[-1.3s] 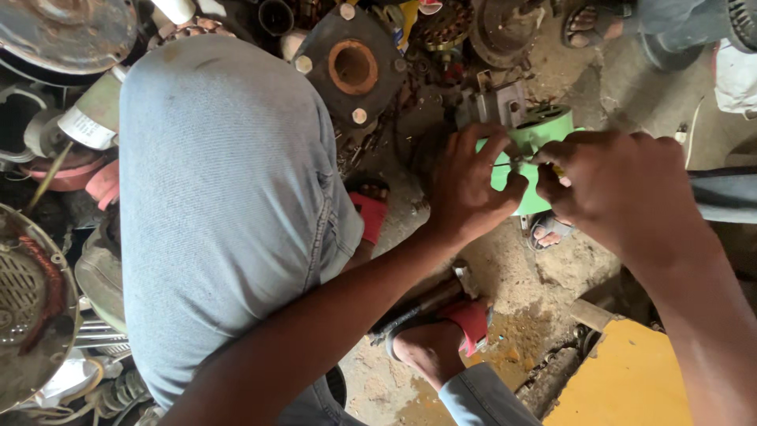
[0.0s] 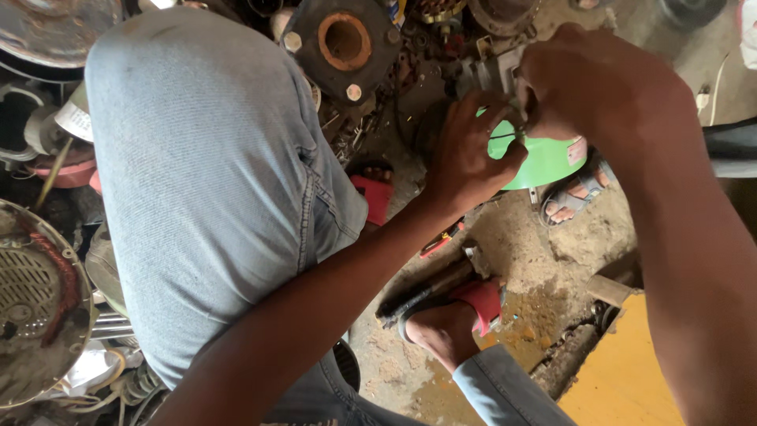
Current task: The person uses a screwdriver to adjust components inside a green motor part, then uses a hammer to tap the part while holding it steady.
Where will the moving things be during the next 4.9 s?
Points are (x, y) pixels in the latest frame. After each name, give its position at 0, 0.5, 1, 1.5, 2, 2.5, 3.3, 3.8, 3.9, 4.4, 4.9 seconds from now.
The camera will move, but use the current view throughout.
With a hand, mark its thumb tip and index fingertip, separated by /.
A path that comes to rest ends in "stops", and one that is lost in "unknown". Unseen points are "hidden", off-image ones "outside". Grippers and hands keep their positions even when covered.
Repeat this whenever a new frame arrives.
yellow-handled screwdriver: hidden (540, 137) (542, 143) (544, 150) (477, 191) (444, 211) (598, 287) (630, 313) (626, 307) (628, 304) (607, 302)
small metal bolt: hidden hidden hidden hidden hidden hidden (581, 262) (603, 270) (598, 265) (599, 262) (586, 261)
left hand: (515, 149)/(514, 115) (510, 141)/(513, 118) (505, 139)/(513, 117) (507, 134)/(507, 120) (512, 148)/(511, 138) (485, 236)/(486, 223) (550, 266)/(556, 250) (587, 271)/(599, 253) (584, 265)/(597, 249) (585, 261)/(598, 248) (573, 260)/(583, 246)
right hand: (547, 126)/(544, 94) (534, 151)/(535, 133) (537, 149)/(533, 124) (532, 160)/(532, 138) (503, 253)/(503, 243) (436, 204)/(454, 204) (571, 277)/(583, 272) (605, 282)/(619, 283) (601, 278)/(612, 278) (626, 279)/(607, 283) (592, 278)/(590, 274)

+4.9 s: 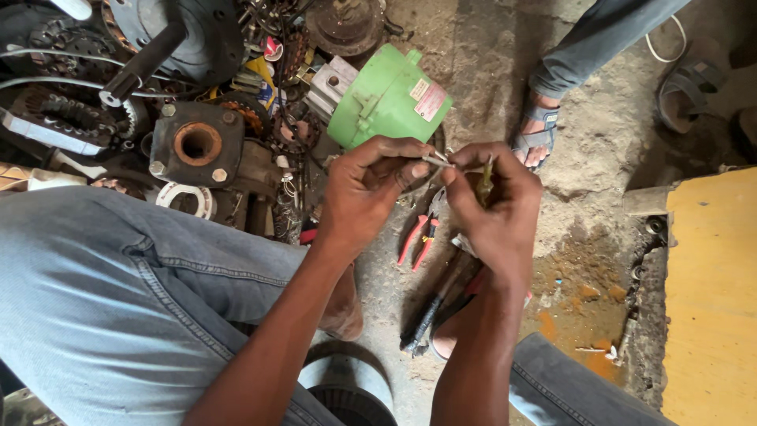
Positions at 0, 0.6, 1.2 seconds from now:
right hand: (448, 172)/(454, 168) (452, 159)/(458, 193) (460, 147)/(456, 190)

